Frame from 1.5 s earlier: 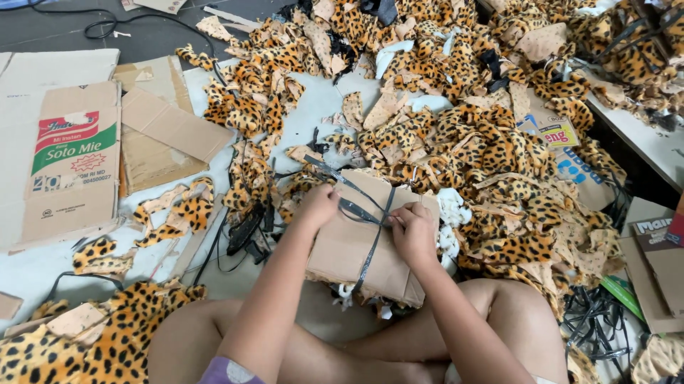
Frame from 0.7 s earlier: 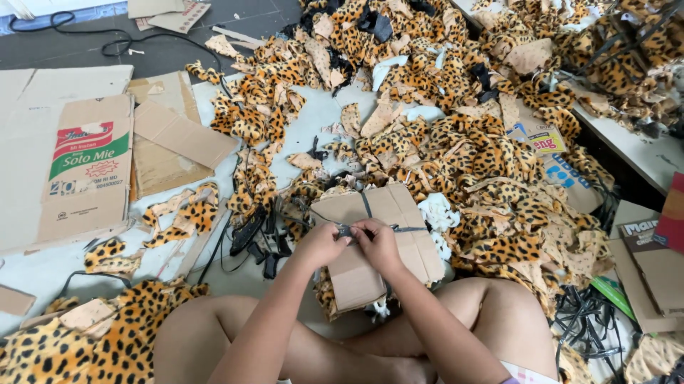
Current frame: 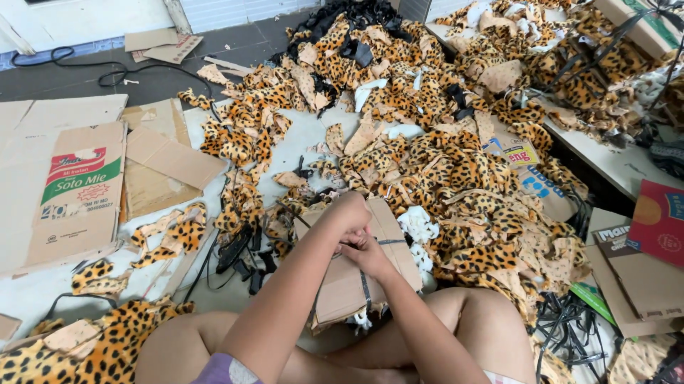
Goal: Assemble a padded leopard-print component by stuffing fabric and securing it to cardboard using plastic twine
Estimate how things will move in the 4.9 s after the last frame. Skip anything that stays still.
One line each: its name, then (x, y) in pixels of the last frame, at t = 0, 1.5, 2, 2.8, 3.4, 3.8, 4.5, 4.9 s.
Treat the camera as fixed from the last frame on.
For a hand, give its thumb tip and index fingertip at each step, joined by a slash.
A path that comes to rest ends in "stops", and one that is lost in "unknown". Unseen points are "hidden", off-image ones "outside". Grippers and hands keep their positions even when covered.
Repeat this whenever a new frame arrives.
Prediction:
left hand: (369, 224)/(369, 238) (340, 238)/(338, 238) (339, 233)/(340, 236) (335, 234)/(329, 239) (341, 226)/(341, 236) (357, 243)/(345, 251) stops
right hand: (334, 243)/(329, 237) (341, 246)/(341, 245) (356, 242)/(353, 231) (410, 200)/(411, 218) (418, 221)/(415, 230) (433, 213)/(437, 223) (425, 246)/(428, 256) (376, 236)/(378, 237)

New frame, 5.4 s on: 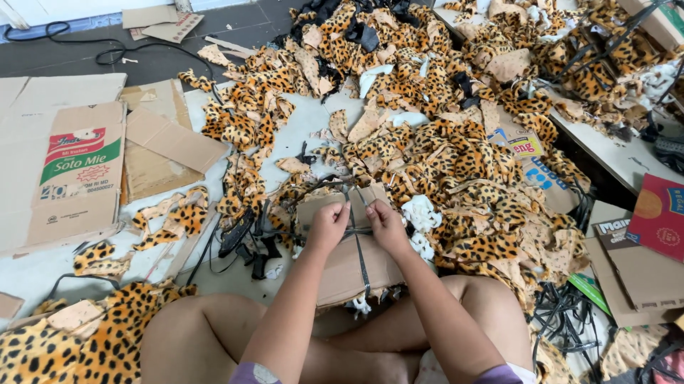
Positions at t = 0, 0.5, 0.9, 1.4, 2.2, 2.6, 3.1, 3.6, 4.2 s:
left hand: (350, 204)/(339, 223) (350, 241)/(346, 241) (343, 229)/(339, 237) (378, 195)/(378, 195) (358, 230)/(355, 227) stops
right hand: (368, 208)/(367, 218) (379, 195)/(376, 206) (363, 215)/(362, 216) (351, 233)/(354, 230) (358, 225)/(360, 227) (361, 233)/(352, 222) (359, 231)/(357, 225) (363, 232)/(363, 226) (358, 232)/(363, 225)

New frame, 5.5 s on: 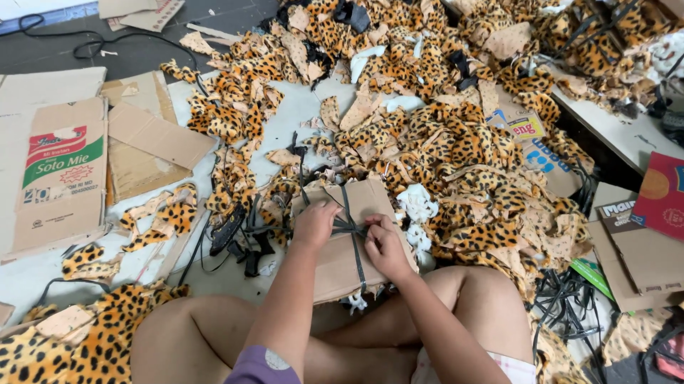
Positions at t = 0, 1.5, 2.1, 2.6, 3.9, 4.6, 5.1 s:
cardboard and fabric bundle tied with twine: (352, 239) (348, 242) (363, 215) (556, 228) (682, 368) stops
left hand: (339, 212)/(333, 215) (322, 241)/(298, 247) (323, 213)/(300, 225) (525, 203)/(462, 206) (616, 334)/(632, 307) (526, 280)/(538, 265) (498, 275)/(504, 267)
right hand: (367, 239)/(372, 245) (340, 229)/(345, 231) (351, 203)/(350, 206) (546, 214)/(553, 206) (631, 327)/(654, 319) (646, 334)/(648, 331) (527, 275)/(540, 271)

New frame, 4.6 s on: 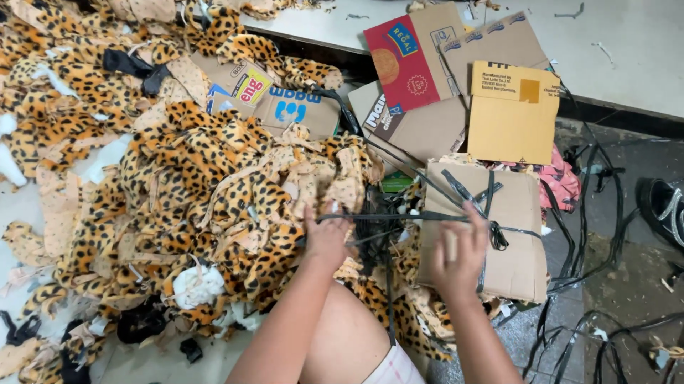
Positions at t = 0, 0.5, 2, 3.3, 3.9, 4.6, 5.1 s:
long black plastic twine strand: hidden hidden (377, 240) (142, 286) (228, 206) (101, 328) outside
long black plastic twine strand: hidden hidden hidden (90, 362) (188, 324) (101, 372) outside
left hand: (347, 248)/(349, 220) (326, 261)/(325, 249) (357, 264)/(359, 248) outside (125, 243)/(134, 233) outside unknown
right hand: (444, 233)/(442, 231) (355, 225)/(362, 212) (395, 218)/(405, 219) (344, 251)/(328, 238) (319, 228)/(320, 220) (213, 318)/(196, 247) outside

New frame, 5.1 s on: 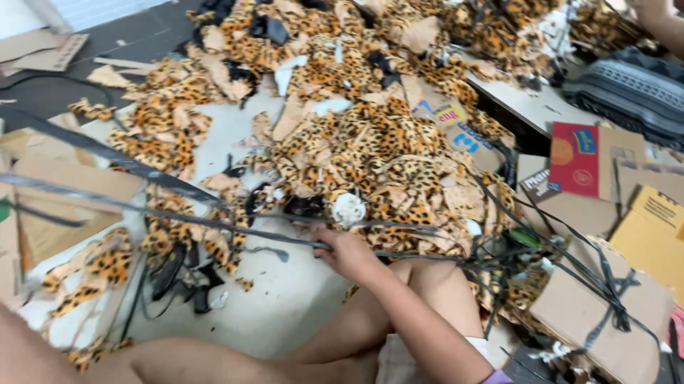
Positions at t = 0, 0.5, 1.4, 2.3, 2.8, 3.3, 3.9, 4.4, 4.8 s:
long black plastic twine strand: (235, 229) (214, 234) (275, 266) (293, 268) (281, 281) (267, 247) (376, 189) (310, 296) (325, 298)
long black plastic twine strand: (212, 223) (8, 268) (222, 211) (242, 225) (214, 216) (145, 225) (193, 236) stops
right hand: (314, 252)/(311, 239) (410, 220)/(416, 218) (280, 211)/(280, 210) (295, 252)/(296, 259) (323, 222)/(324, 221) (333, 212)/(336, 218) (410, 178)/(408, 177) (343, 232)/(344, 227) (350, 269)/(345, 262)

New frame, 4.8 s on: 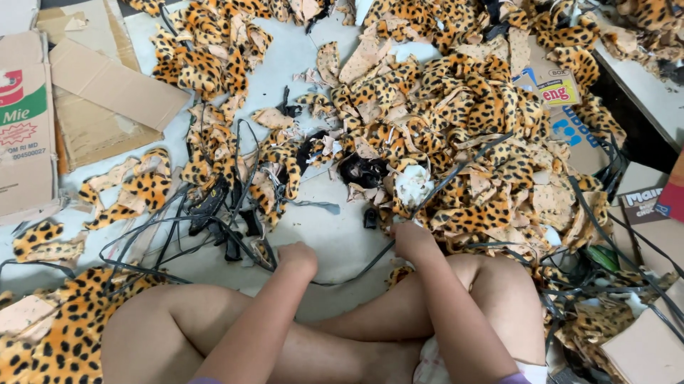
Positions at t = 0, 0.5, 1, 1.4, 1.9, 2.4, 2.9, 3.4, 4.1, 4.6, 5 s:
long black plastic twine strand: (363, 271) (347, 236) (342, 218) (346, 219) (341, 218) (317, 216) (319, 214) (329, 215) (322, 217) (322, 217) (305, 219)
long black plastic twine strand: (245, 187) (245, 187) (245, 187) (245, 187) (245, 187) (238, 176) (147, 107) (316, 180) (370, 188) (341, 194) (342, 192)
left hand: (307, 272)/(304, 268) (339, 267)/(323, 242) (282, 214)/(285, 212) (304, 227)/(296, 224) (300, 239)/(296, 226) (250, 203)/(232, 198) (163, 137)/(164, 142) (319, 194)/(320, 172) (345, 303)/(339, 290) (347, 292)/(336, 281) (332, 232)/(334, 217)
right hand: (398, 249)/(393, 239) (386, 221)/(389, 221) (412, 224)/(403, 217) (414, 219)/(411, 221) (372, 231)/(367, 213) (345, 234)/(336, 211) (350, 258)/(337, 225) (348, 251)/(338, 227) (360, 210)/(362, 201) (342, 218)/(343, 205) (343, 221)/(339, 217)

